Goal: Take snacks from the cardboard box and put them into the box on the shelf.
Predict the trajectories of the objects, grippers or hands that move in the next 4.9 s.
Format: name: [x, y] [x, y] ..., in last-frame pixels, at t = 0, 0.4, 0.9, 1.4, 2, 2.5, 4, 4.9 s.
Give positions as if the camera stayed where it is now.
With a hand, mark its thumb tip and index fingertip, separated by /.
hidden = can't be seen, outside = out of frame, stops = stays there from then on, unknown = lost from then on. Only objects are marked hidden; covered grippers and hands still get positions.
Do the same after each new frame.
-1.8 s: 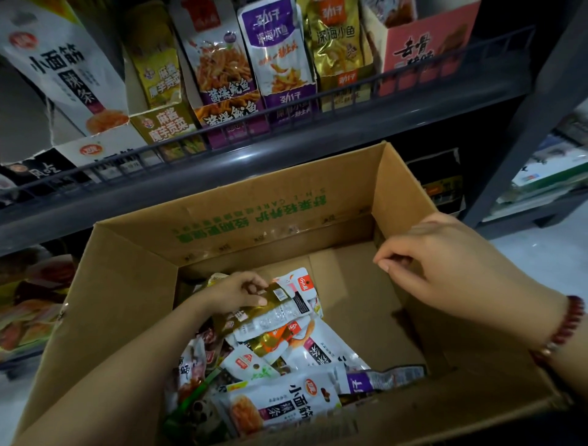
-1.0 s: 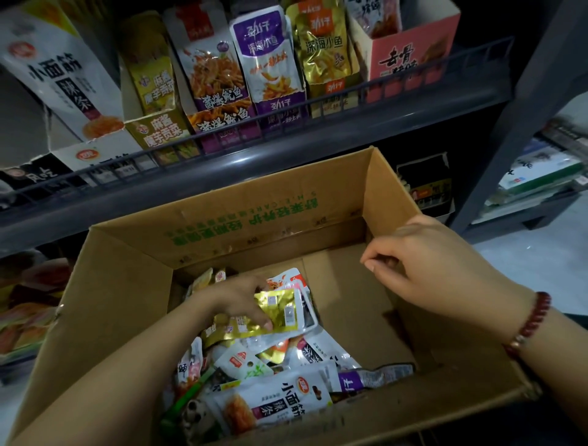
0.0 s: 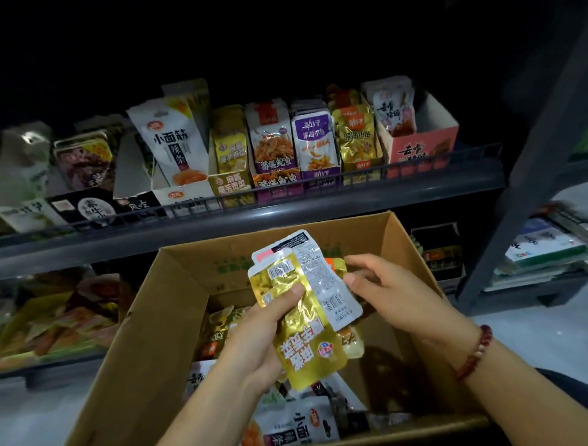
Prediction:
gold konjac snack packet: [296, 320] [287, 321] [286, 325] [309, 343] [307, 340] [286, 339] [316, 299] [337, 199]
white and pink pig trotter packet: [320, 280] [311, 279] [300, 274] [330, 292] [354, 263] [359, 278] [355, 215] [418, 77]
gold fish snack packets: [345, 317] [356, 289] [362, 295] [360, 312] [342, 304] [322, 300] [345, 277] [353, 170]
left hand: [308, 295]/[317, 288] [297, 294]/[295, 280] [304, 289]/[289, 278] [316, 315]/[324, 301] [332, 309]/[322, 287] [305, 295]/[295, 279] [321, 243]/[316, 233] [346, 156]/[337, 149]
right hand: [341, 273]/[336, 256] [367, 260]/[355, 244] [370, 259]/[354, 249] [346, 272]/[343, 280] [340, 267]/[355, 265] [368, 247]/[374, 267] [373, 226]/[382, 209] [442, 45]/[446, 45]

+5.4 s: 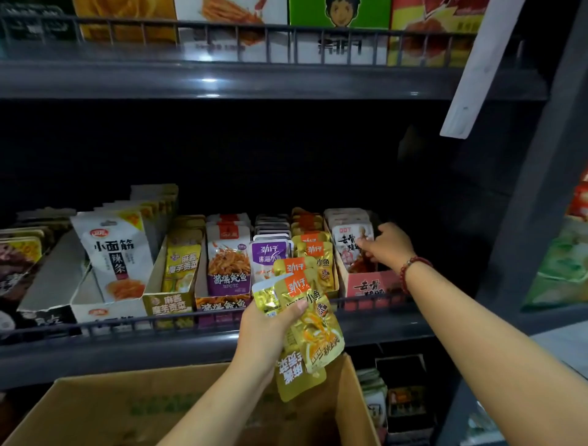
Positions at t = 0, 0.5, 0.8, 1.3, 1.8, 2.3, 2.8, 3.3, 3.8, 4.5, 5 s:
gold konjac snack packet: [288, 354] [284, 384] [268, 365] [266, 341] [271, 344] [255, 339] [148, 307] [166, 291] [174, 249] [175, 238] [166, 246]
gold fish snack packets: [311, 317] [315, 338] [314, 299] [315, 249] [315, 268] [315, 261] stops
left hand: [305, 303]/[296, 289] [312, 326]/[300, 305] [269, 302]/[281, 306] [265, 287]/[272, 286] [269, 290]/[274, 290] [261, 286]/[263, 285] [129, 279]/[171, 296] [160, 316]/[159, 287] [155, 316]/[160, 277] [157, 336]/[164, 302] [150, 330]/[166, 298]
right hand: [358, 240]/[369, 237] [300, 303]/[297, 299] [304, 266]/[304, 266] [310, 227]/[316, 222] [310, 254]/[309, 230] [275, 274]/[274, 272] [184, 290]/[178, 289] [187, 253]/[191, 226] [183, 216]/[176, 193] [170, 277]/[189, 241] [171, 286]/[173, 248]

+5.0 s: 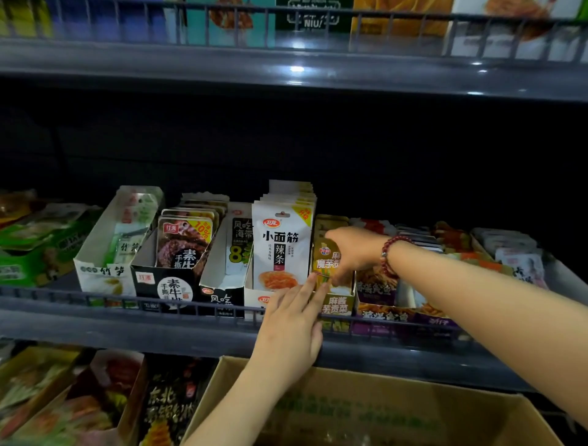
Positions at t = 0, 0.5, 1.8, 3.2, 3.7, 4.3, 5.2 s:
gold konjac snack packet: [326, 243] [325, 259] [335, 255] stops
left hand: [319, 326]/[322, 295] [319, 331]/[323, 300] [363, 387]/[370, 348] outside outside outside outside
right hand: [327, 284]/[322, 245] [328, 258]/[323, 238] [412, 354]/[395, 324] outside outside outside outside

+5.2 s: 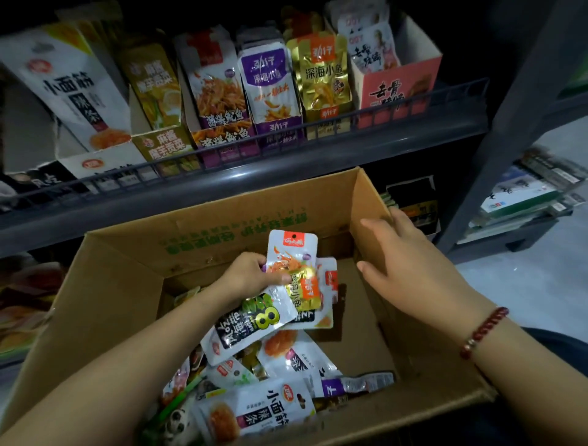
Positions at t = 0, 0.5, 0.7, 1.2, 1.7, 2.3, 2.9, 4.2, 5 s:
white seaweed snack packet: [248, 324] [262, 329] [259, 323] [265, 305] [296, 267] [325, 240] [294, 273] [266, 251] [253, 268]
white seaweed snack packet: [308, 315] [296, 238] [268, 220] [246, 202] [263, 212] [282, 238] [248, 271] [249, 271] [257, 263]
gold fish snack packet: [300, 283] [252, 240] [218, 228] [201, 247] [222, 274] [206, 276] [208, 302] [211, 301] [204, 288]
white and purple squid snack packets: [290, 257] [204, 234] [162, 240] [138, 249] [144, 249] [135, 247] [162, 247] [172, 244] [154, 244]
white and pink pig trotter packet: [323, 317] hidden hidden hidden hidden [250, 270] hidden hidden hidden
left hand: [290, 279]/[280, 284] [233, 240]/[236, 238] [203, 236]/[214, 237] [198, 242]/[186, 222] [205, 250]/[208, 231] [193, 250]/[200, 239] [233, 275]/[222, 246] [244, 288]/[232, 247] [232, 280]/[228, 239]
right hand: [354, 258]/[359, 210] [309, 270]/[311, 235] [251, 301]/[275, 284] [263, 276]/[269, 281] [294, 238]/[290, 241] [326, 214]/[318, 203] [298, 241]/[285, 214] [262, 237]/[273, 158] [261, 268]/[265, 230]

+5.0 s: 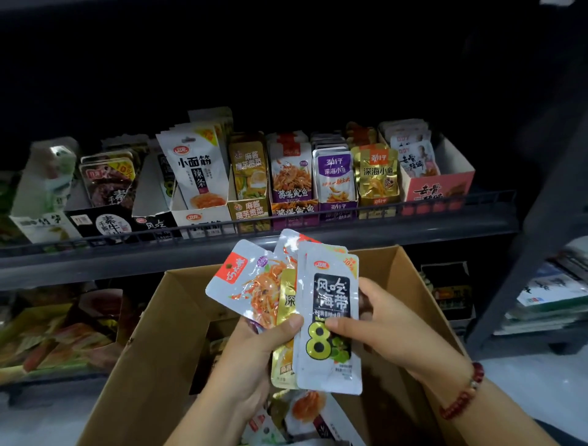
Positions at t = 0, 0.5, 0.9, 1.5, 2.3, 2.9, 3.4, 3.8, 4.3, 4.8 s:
white seaweed snack packet: [329, 318] [337, 299] [343, 273] [329, 215] [153, 148] [146, 190] [164, 171] stops
white seaweed snack packet: [322, 316] [334, 302] [341, 276] [327, 218] [158, 151] [149, 190] [167, 171] hidden hidden hidden
gold fish snack packet: [286, 329] [300, 330] [305, 307] [280, 264] [118, 253] [105, 252] [108, 250] [113, 249] [115, 245] [168, 251]
white and purple squid snack packets: [254, 288] [261, 286] [265, 263] [233, 229] [86, 235] [73, 242] [80, 238] [83, 238] [81, 234] [135, 221]
left hand: [305, 326]/[299, 292] [318, 326]/[314, 291] [319, 297]/[305, 271] [284, 253]/[268, 238] [133, 239]/[110, 233] [119, 237]/[101, 235] [125, 235]/[105, 233] [128, 236]/[110, 233] [129, 234]/[119, 226] [157, 223]/[170, 215]
right hand: [324, 321]/[329, 290] [332, 297]/[340, 286] [349, 261]/[352, 244] [330, 203]/[334, 190] [155, 145]/[169, 133] [153, 178]/[147, 168] [159, 152]/[163, 131] [173, 132]/[172, 133] [126, 156]/[130, 150] [189, 221]/[197, 213]

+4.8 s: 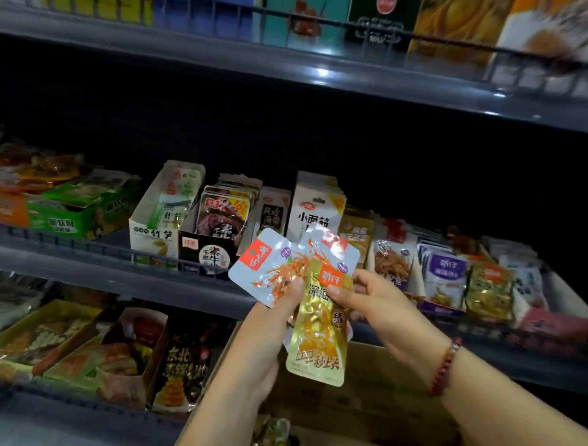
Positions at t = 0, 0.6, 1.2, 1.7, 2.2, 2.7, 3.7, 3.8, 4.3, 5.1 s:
gold fish snack packet: [322, 322] [402, 357] [416, 377] [443, 337] [461, 375] [509, 290] [503, 291] stops
white and purple squid snack packets: [280, 274] [329, 324] [357, 367] [354, 339] [405, 350] [419, 353] [440, 366] [440, 367] [441, 334] [394, 264]
white and pink pig trotter packet: hidden [309, 387] [313, 429] [330, 400] [403, 430] [416, 421] [420, 428] [416, 427] [402, 361] [369, 341]
left hand: [307, 285]/[310, 277] [338, 334]/[336, 314] [361, 377]/[362, 346] [359, 337]/[351, 319] [438, 367]/[413, 342] [438, 355]/[405, 338] [457, 371]/[422, 342] [454, 375]/[423, 340] [415, 339]/[405, 320] [371, 311]/[360, 301]
right hand: [325, 289]/[326, 281] [390, 317]/[381, 294] [374, 317]/[357, 286] [442, 293]/[440, 276] [452, 331]/[461, 317] [525, 262]/[532, 260] [464, 332]/[448, 306] [453, 346]/[441, 313] [441, 318]/[448, 304] [390, 254]/[389, 233]

